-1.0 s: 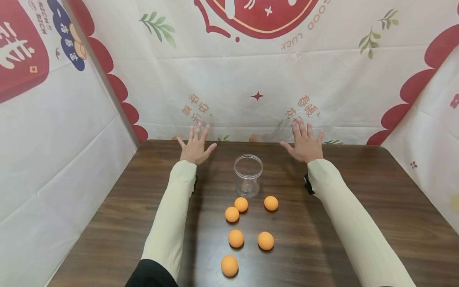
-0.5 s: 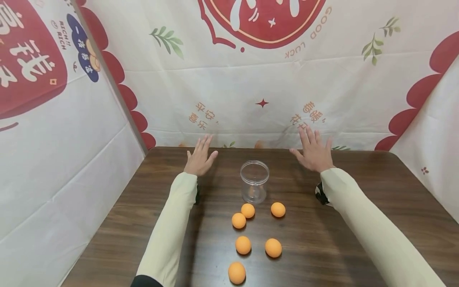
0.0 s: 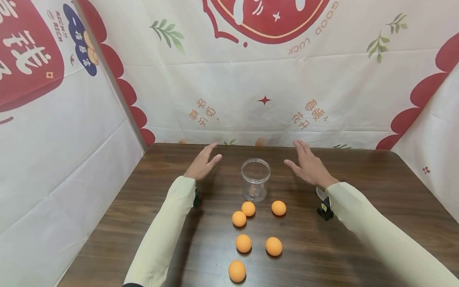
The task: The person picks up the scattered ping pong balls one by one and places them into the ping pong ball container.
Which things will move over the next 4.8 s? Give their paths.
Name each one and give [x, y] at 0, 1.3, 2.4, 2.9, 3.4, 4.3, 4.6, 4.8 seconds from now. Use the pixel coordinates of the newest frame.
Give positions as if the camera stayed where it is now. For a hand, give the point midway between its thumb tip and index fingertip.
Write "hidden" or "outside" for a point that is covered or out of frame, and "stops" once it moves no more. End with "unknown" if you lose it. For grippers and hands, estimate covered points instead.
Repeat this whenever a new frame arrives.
orange ping pong ball: [279, 208] [278, 207] [276, 208] [277, 187] [270, 168] [260, 169] stops
left hand: [227, 149] [261, 166] unknown
right hand: [296, 150] [275, 205] [276, 209] [276, 190] [270, 170] [261, 172] stops

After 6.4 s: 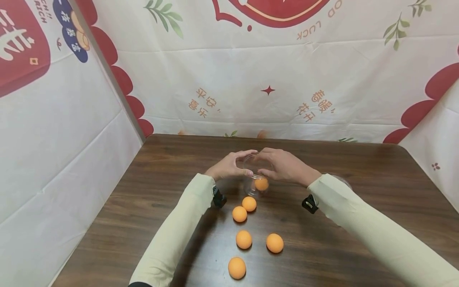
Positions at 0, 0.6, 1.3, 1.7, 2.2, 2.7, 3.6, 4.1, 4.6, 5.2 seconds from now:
orange ping pong ball: [275, 243] [275, 243] [275, 243] [275, 243] [275, 242] [275, 239] [276, 206] [275, 185] [271, 169] [265, 163]
right hand: [263, 167] [270, 170] [270, 204] [270, 231] [272, 249] [273, 248] [274, 211] [272, 190] [270, 173] [264, 167]

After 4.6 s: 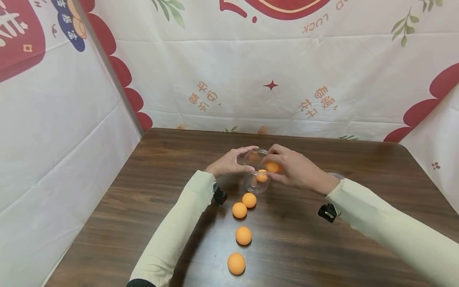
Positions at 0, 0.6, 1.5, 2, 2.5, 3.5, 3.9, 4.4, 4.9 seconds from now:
orange ping pong ball: [273, 166] [267, 160] [265, 163] [266, 163] [254, 184] stops
right hand: [273, 171] [266, 164] [264, 163] [264, 164] [265, 165] [268, 165] [273, 168] [270, 188] [259, 215]

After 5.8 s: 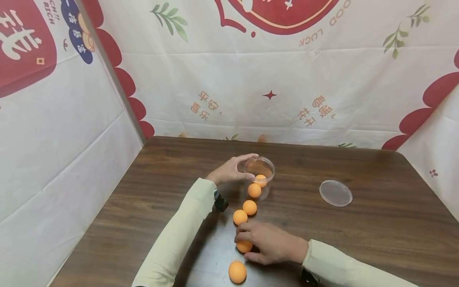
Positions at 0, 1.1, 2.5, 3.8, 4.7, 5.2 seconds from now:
orange ping pong ball: [245, 244] [259, 226] [272, 168] [266, 169] [264, 185] [264, 185]
right hand: [248, 252] [257, 231] [272, 170] [266, 170] [266, 170] [271, 169]

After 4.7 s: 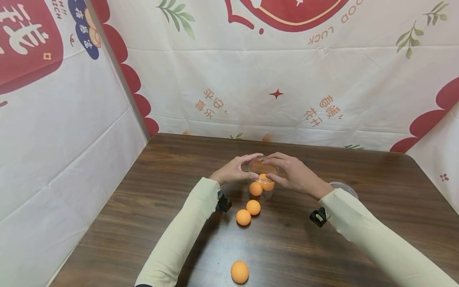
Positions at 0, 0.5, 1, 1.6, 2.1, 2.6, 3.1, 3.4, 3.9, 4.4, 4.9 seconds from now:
orange ping pong ball: [243, 218] [243, 218] [243, 218] [243, 218] [243, 218] [243, 218] [243, 218] [245, 217] [243, 219] [242, 211] [245, 192]
left hand: [268, 164] [269, 165] [269, 165] [270, 165] [265, 166] [252, 177] [260, 206] [260, 219] [256, 227] [256, 217] [259, 195]

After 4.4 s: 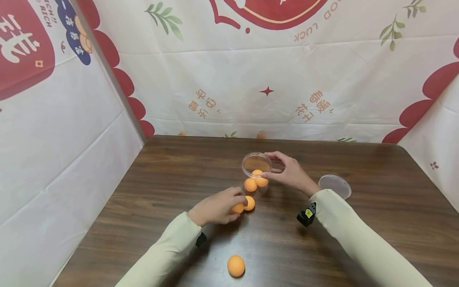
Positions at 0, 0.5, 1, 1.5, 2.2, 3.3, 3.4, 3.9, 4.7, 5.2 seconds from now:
orange ping pong ball: [237, 207] [238, 188] [242, 164] [247, 159] [249, 162] [249, 172] stops
left hand: [249, 212] [251, 191] [255, 165] [260, 160] [263, 162] [260, 163] [259, 163] [255, 170] [253, 214] [252, 258]

